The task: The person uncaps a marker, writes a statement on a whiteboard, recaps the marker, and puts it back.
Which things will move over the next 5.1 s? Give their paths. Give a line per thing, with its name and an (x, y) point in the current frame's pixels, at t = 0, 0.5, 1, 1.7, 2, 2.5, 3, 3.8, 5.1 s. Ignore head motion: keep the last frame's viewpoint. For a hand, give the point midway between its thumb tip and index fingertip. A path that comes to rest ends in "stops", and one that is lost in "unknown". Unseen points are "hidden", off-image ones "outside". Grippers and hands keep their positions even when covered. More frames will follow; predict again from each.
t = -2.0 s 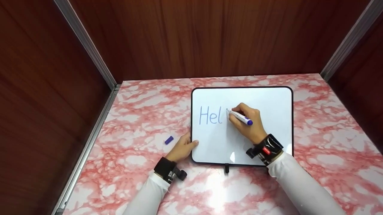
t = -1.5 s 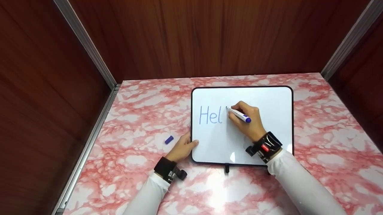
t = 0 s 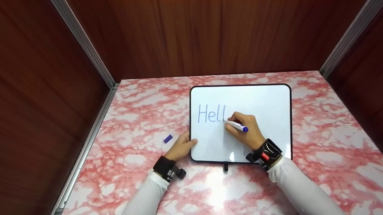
white marker with blue end: (236, 125) (239, 126) (240, 125) (244, 119) (243, 119) (241, 123) (244, 127) (248, 124) (245, 119)
right hand: (231, 122) (234, 123) (235, 122) (238, 114) (237, 114) (236, 118) (238, 122) (242, 121) (239, 114)

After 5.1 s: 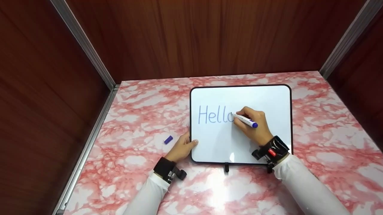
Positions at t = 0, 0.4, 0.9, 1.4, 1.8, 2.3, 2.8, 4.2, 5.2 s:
white marker with blue end: (245, 120) (242, 120) (250, 120) (258, 120) (258, 120) (258, 122) (259, 127) (262, 120) (264, 127)
right hand: (239, 115) (237, 116) (243, 114) (252, 114) (253, 115) (253, 117) (253, 121) (256, 115) (258, 122)

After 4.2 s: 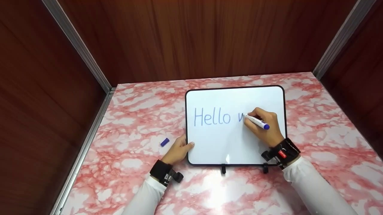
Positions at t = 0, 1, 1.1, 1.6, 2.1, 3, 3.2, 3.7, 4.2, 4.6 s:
white marker with blue end: (256, 121) (258, 128) (258, 127) (260, 122) (260, 122) (262, 124) (261, 126) (264, 129) (267, 125) (266, 122)
right hand: (251, 116) (253, 123) (253, 122) (254, 117) (254, 116) (256, 119) (255, 121) (258, 123) (261, 120) (260, 117)

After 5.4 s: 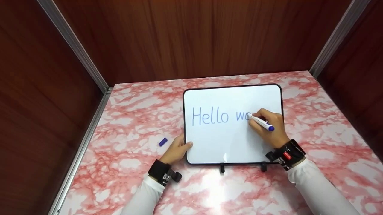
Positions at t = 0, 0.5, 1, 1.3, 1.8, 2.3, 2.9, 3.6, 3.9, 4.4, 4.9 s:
white marker with blue end: (261, 122) (264, 121) (267, 121) (267, 120) (267, 124) (267, 126) (269, 121) (269, 121) (272, 120) (273, 114) (272, 115)
right hand: (255, 117) (258, 116) (261, 115) (261, 115) (261, 119) (261, 121) (262, 115) (264, 114) (265, 114) (267, 107) (266, 109)

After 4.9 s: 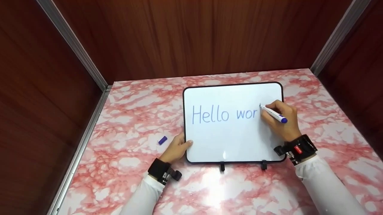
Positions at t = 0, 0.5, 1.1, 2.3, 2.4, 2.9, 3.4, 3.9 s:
white marker with blue end: (274, 113) (274, 118) (274, 124) (279, 122) (281, 121) (282, 120) (281, 118) (277, 119)
right hand: (267, 108) (267, 113) (267, 118) (273, 117) (275, 116) (277, 113) (275, 112) (271, 113)

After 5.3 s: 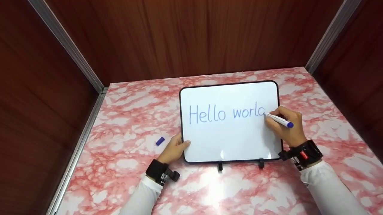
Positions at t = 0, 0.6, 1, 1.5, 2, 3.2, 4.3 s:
white marker with blue end: (279, 119) (280, 112) (279, 112) (279, 115) (278, 119) (281, 121) (284, 114)
right hand: (273, 115) (274, 105) (273, 106) (273, 110) (272, 114) (274, 115) (278, 107)

